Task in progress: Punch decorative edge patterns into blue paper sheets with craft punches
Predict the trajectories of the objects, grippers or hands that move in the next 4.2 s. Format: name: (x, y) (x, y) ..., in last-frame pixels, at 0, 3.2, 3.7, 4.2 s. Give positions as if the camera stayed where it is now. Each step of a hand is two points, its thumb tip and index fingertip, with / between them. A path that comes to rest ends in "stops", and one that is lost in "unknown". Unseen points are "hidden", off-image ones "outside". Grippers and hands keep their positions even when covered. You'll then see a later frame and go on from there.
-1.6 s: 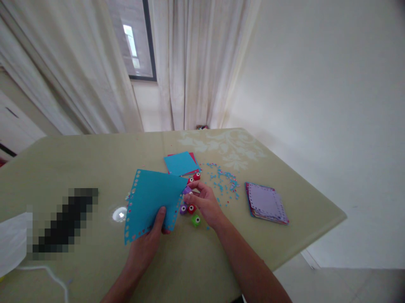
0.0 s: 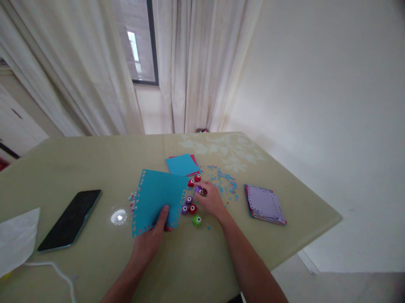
blue paper sheet with punched edges: hidden (160, 204) (166, 203) (169, 203)
red craft punch: (197, 178) (193, 190) stops

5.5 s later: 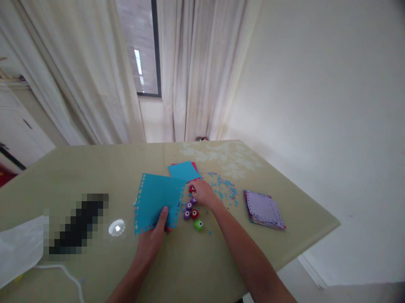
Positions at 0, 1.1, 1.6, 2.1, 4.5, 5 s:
blue paper sheet with punched edges: (158, 200) hidden (170, 211) (171, 211) (172, 211) (168, 211)
red craft punch: (192, 189) (200, 195) (200, 195) (202, 195) (200, 193) (199, 193)
right hand: (193, 191)/(187, 188) (202, 187)/(197, 194) (201, 186)/(197, 197) (203, 186)/(197, 196) (198, 195)/(196, 192) (197, 194)/(196, 190)

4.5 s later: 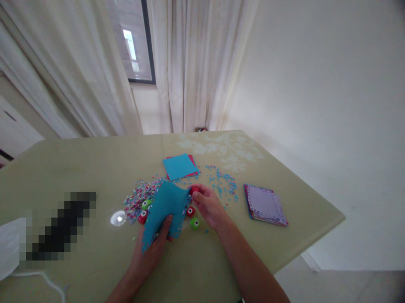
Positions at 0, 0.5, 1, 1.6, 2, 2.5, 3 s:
blue paper sheet with punched edges: (166, 209) (162, 208) (167, 195) (173, 179) (142, 198) (110, 199) (167, 193)
red craft punch: (194, 190) (193, 190) (205, 190) (204, 190) (204, 189) (204, 189) hidden
right hand: (192, 193)/(192, 189) (191, 191)/(191, 187) (203, 190)/(200, 182) (186, 195)/(192, 192) (180, 203)/(182, 199) (181, 208)/(181, 199) (188, 193)/(189, 183)

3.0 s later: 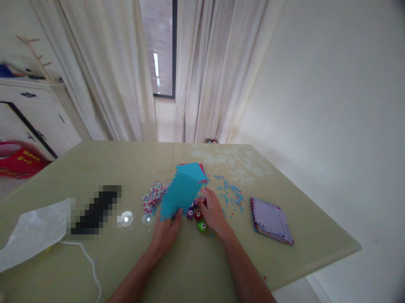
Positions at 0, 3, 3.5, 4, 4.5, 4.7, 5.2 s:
blue paper sheet with punched edges: (179, 195) hidden hidden (150, 226) (161, 192) (160, 194) (157, 199)

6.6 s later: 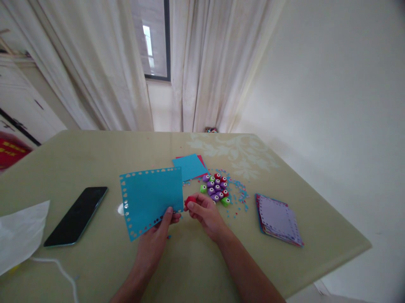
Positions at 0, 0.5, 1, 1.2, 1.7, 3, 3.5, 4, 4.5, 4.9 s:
blue paper sheet with punched edges: (152, 199) (150, 199) (157, 198) (160, 197) (161, 198) (150, 197) (149, 198) (145, 199) (146, 200) (155, 199)
green craft punch: (204, 189) (204, 189) (204, 189) (204, 189) (204, 189) (204, 189) (200, 197) (201, 192) (194, 196) (189, 202)
right hand: (187, 203)/(188, 204) (181, 215)/(184, 200) (184, 211)/(185, 202) (182, 214)/(182, 203) (181, 213)/(181, 205) (205, 194)/(199, 183) (199, 198)/(198, 196) (198, 196)/(198, 185) (190, 200)/(192, 191) (182, 210)/(192, 197)

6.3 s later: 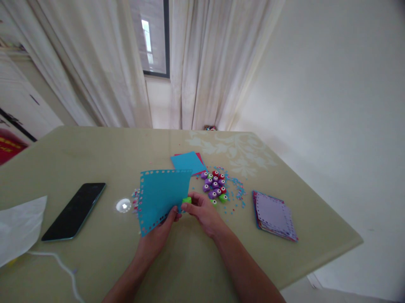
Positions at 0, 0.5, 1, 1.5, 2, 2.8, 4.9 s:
blue paper sheet with punched edges: (163, 197) (158, 196) (152, 196) (146, 195) (151, 195) (158, 196) (165, 197)
purple craft punch: hidden hidden (207, 188) (202, 192) (194, 191) (189, 196) (188, 200)
right hand: (180, 206)/(180, 199) (183, 201)/(186, 192) (182, 206)/(179, 193) (205, 192)/(201, 189) (191, 193)/(189, 187) (182, 200)/(186, 191) (182, 202)/(184, 195)

